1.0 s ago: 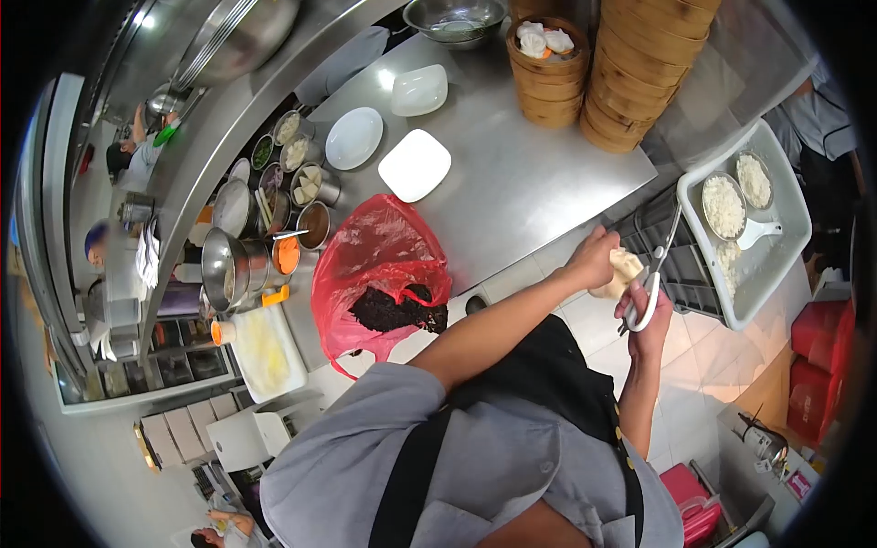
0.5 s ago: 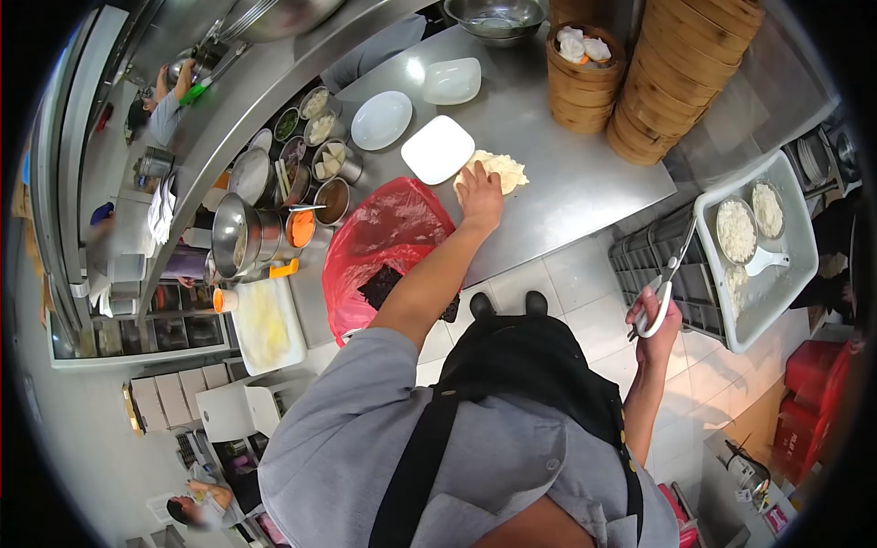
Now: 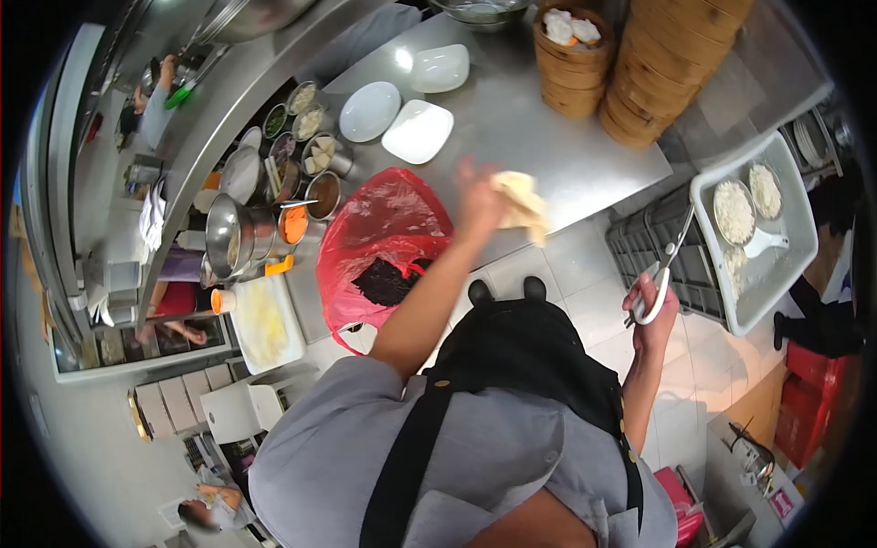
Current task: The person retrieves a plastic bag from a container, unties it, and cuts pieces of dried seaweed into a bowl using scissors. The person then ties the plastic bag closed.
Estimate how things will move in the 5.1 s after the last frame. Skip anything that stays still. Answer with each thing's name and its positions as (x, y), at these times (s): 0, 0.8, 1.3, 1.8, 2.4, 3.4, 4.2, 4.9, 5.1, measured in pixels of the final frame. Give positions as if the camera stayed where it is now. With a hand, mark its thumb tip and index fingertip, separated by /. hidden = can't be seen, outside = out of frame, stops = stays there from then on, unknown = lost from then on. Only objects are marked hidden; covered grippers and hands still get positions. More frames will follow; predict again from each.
white-handled scissors: (663, 269) (529, 203) (328, 304) (199, 347) (176, 297) hidden hidden hidden hidden
stack of pale yellow wrapper sheets: (519, 203) (279, 324) (292, 314) (250, 340) (244, 351) (339, 359) (315, 314) stops
left hand: (492, 194)/(490, 174) (297, 343)/(295, 301) (322, 309)/(315, 297) (303, 326)/(292, 314) (331, 406)/(332, 403) (307, 392)/(306, 376) (324, 350)/(321, 341) (346, 358)/(354, 359) (302, 347)/(311, 348)
right hand: (641, 274)/(639, 283) (540, 213)/(541, 217) (383, 313)/(379, 305) (224, 328)/(221, 317) (201, 345)/(200, 340) (321, 368)/(314, 350) (408, 335)/(410, 319) (430, 275)/(443, 265) (468, 234)/(471, 223)

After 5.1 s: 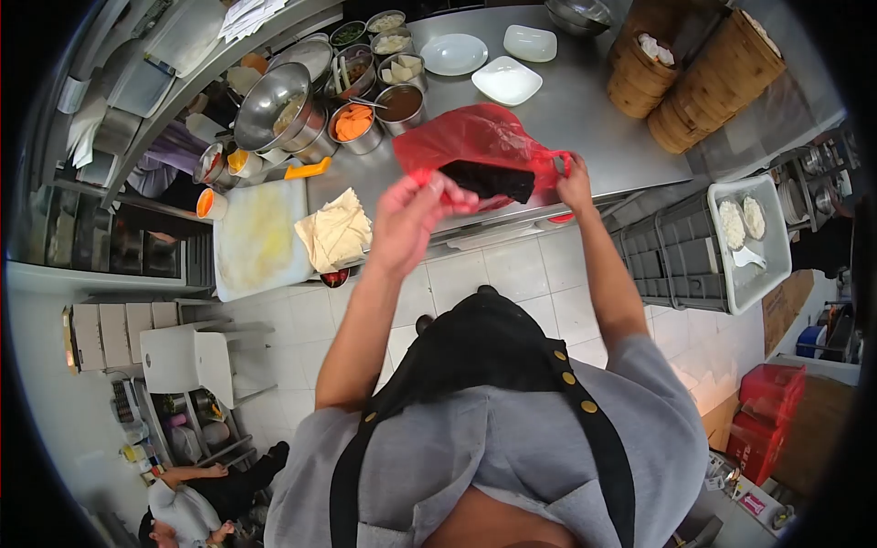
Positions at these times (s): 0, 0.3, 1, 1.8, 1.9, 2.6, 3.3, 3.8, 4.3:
red plastic bag of dried seaweed: (474, 156) (468, 153) (383, 398) (386, 507) (389, 515) (314, 532) (296, 514) (261, 511) (226, 494)
left hand: (439, 183)/(452, 188) (356, 104)/(376, 97) (336, 430)/(324, 430) (347, 525)/(338, 516) (344, 531)/(339, 522) outside (270, 522)/(270, 522) (238, 510)/(237, 508) (226, 499)/(224, 499)
right hand: (558, 165)/(559, 158) (574, 145)/(562, 149) (361, 387)/(341, 369) (361, 516)/(350, 528) (355, 522)/(344, 533) (277, 506)/(284, 506) (260, 535)/(262, 537) (228, 507)/(228, 513) (208, 485)/(204, 486)

